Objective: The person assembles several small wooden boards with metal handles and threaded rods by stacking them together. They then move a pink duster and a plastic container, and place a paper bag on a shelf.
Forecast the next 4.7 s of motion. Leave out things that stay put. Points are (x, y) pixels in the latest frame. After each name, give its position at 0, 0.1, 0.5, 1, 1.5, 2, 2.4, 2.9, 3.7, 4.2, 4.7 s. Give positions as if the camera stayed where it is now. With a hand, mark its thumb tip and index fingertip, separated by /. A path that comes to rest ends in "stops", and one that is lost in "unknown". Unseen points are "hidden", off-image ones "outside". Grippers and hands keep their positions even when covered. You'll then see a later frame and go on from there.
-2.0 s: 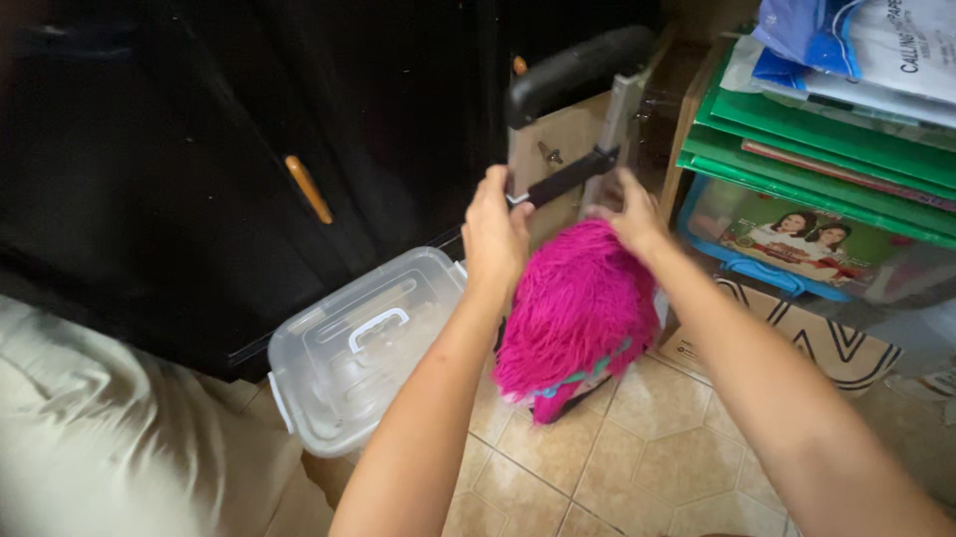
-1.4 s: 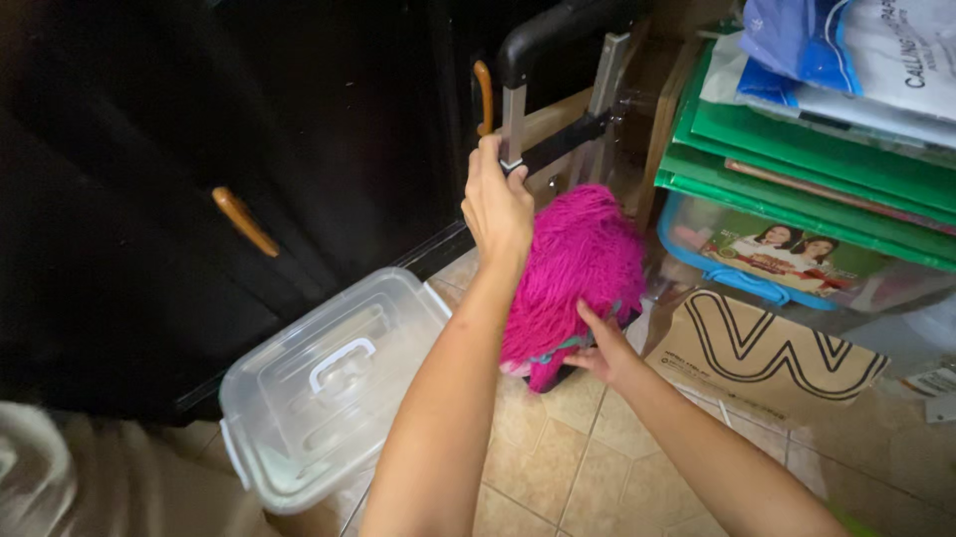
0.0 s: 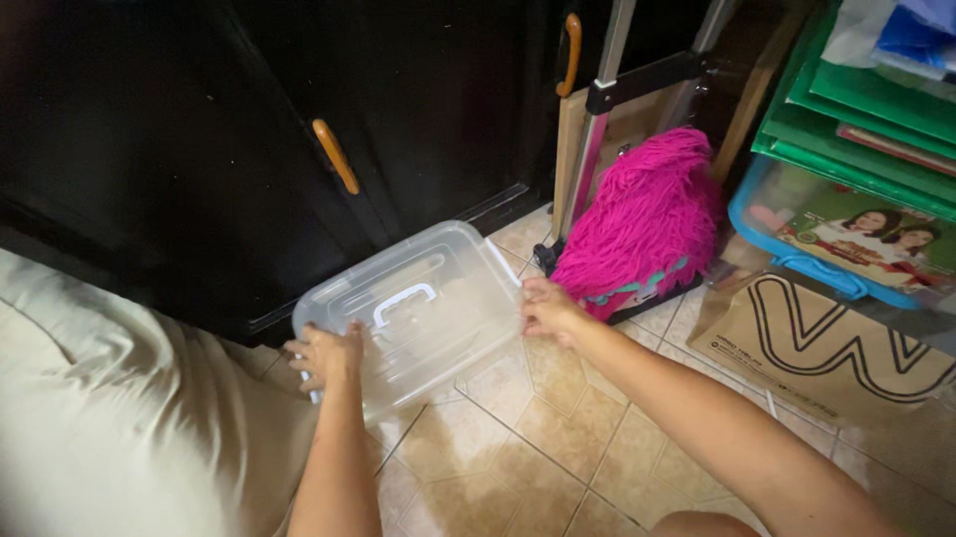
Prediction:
clear plastic container with lid: (411, 319) (424, 308) (461, 293) (477, 303) stops
brown paper bag with W logo: (822, 351) (822, 351) (822, 351) (838, 370) (837, 367) (821, 384) (571, 296) (454, 226) (440, 222) (438, 235) outside
left hand: (358, 324)/(304, 326) (371, 319)/(324, 315) (395, 315)/(351, 294) (459, 311)/(453, 285) (763, 341)/(787, 317) (744, 337)/(755, 322) (499, 248)/(496, 229) (392, 218)/(382, 204) (404, 316)/(345, 306) (377, 274)/(367, 266) (486, 32)/(492, 33)
right hand: (522, 310)/(523, 286) (538, 305)/(538, 281) (575, 306)/(575, 283) (811, 341)/(840, 305) (868, 375)/(879, 350) (858, 355)/(856, 344) (644, 243)/(650, 185) (521, 238)/(528, 164) (520, 260)/(550, 194) (509, 201)/(508, 194) outside

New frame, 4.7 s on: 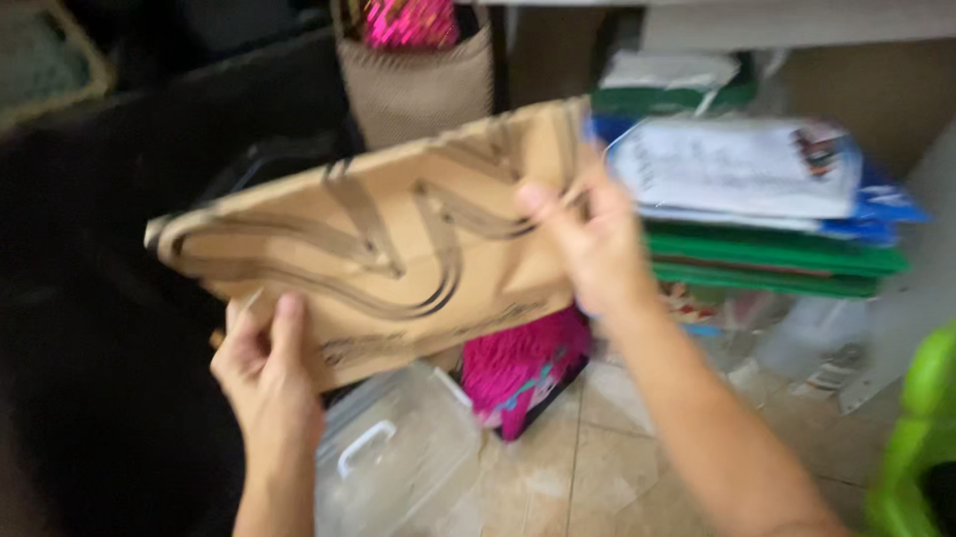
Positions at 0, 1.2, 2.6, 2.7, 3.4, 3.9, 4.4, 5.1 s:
clear plastic container with lid: (385, 455) (385, 455) (385, 455) (385, 455) (391, 459) (421, 468) (414, 440) (399, 422)
brown paper bag with W logo: (391, 246) (725, 92) (652, 140) stops
left hand: (295, 297)/(301, 294) (639, 78)/(621, 75) (359, 274)/(331, 241) (304, 352)/(262, 327) (297, 485)/(274, 465) (347, 478)/(295, 508) (358, 456)/(330, 445) (383, 412)/(355, 397)
right hand: (526, 200)/(535, 161) (861, 38)/(869, 28) (509, 261)/(506, 247) (439, 347)/(433, 324) (464, 448)/(464, 421) (493, 517)/(445, 444) (487, 516)/(448, 439) (423, 413)/(398, 381)

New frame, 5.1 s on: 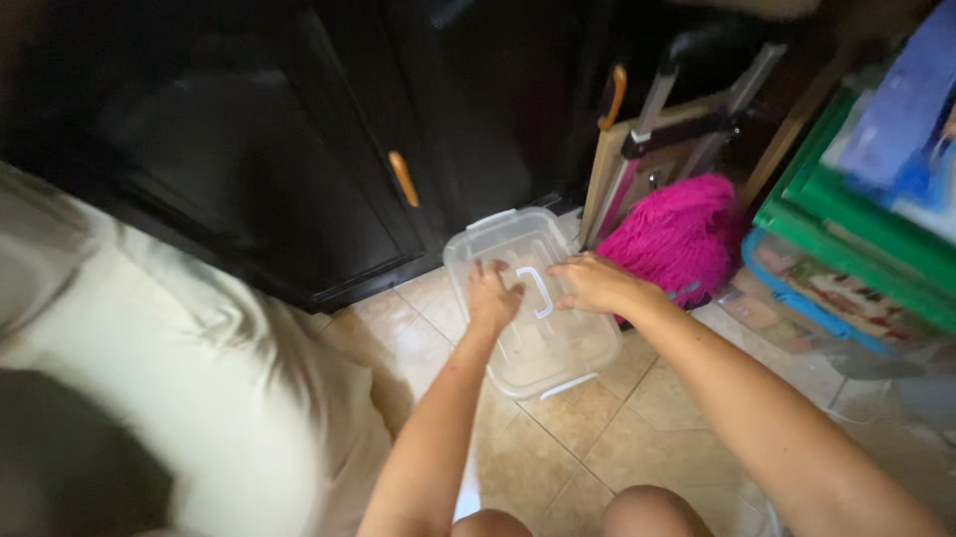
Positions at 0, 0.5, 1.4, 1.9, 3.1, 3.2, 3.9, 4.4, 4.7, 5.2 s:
clear plastic container with lid: (532, 303) (787, 154) stops
left hand: (522, 289)/(502, 265) (532, 220)/(513, 246) unknown
right hand: (562, 309)/(549, 271) (572, 214)/(560, 231) unknown

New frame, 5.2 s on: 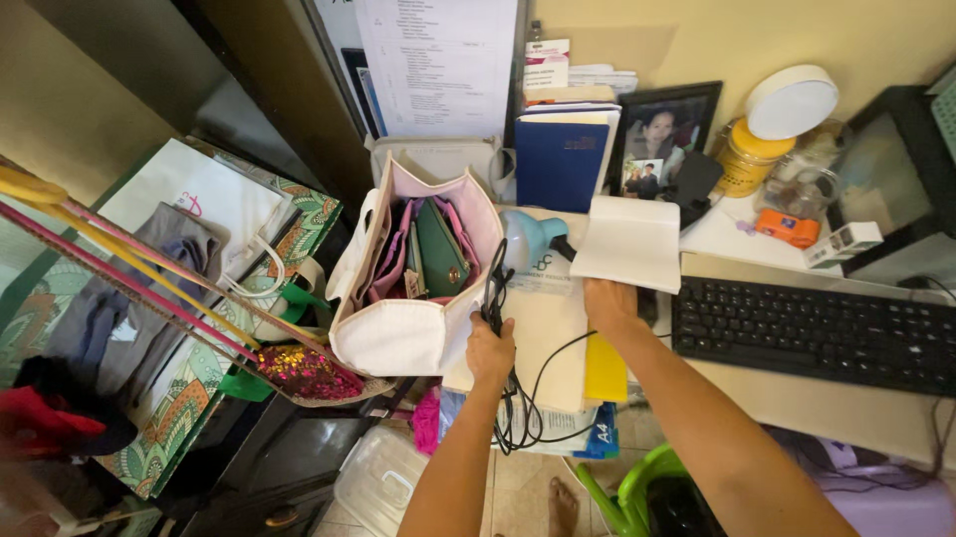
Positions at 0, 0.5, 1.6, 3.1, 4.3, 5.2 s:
black bundled charger cable: (503, 351) (504, 350) (441, 282) stops
blue clamp desk lamp: (547, 239) (571, 202) (675, 88) (606, 178) (45, 348) (155, 37)
left hand: (511, 321)/(477, 314) (509, 319)/(476, 303) (656, 381)/(651, 364) (522, 325)/(493, 284) (71, 278)/(39, 240) (21, 22)/outside
right hand: (594, 275)/(592, 263) (597, 249)/(603, 241) (661, 166)/(653, 138) (562, 225)/(581, 191) (159, 289)/(130, 210) (137, 64)/outside

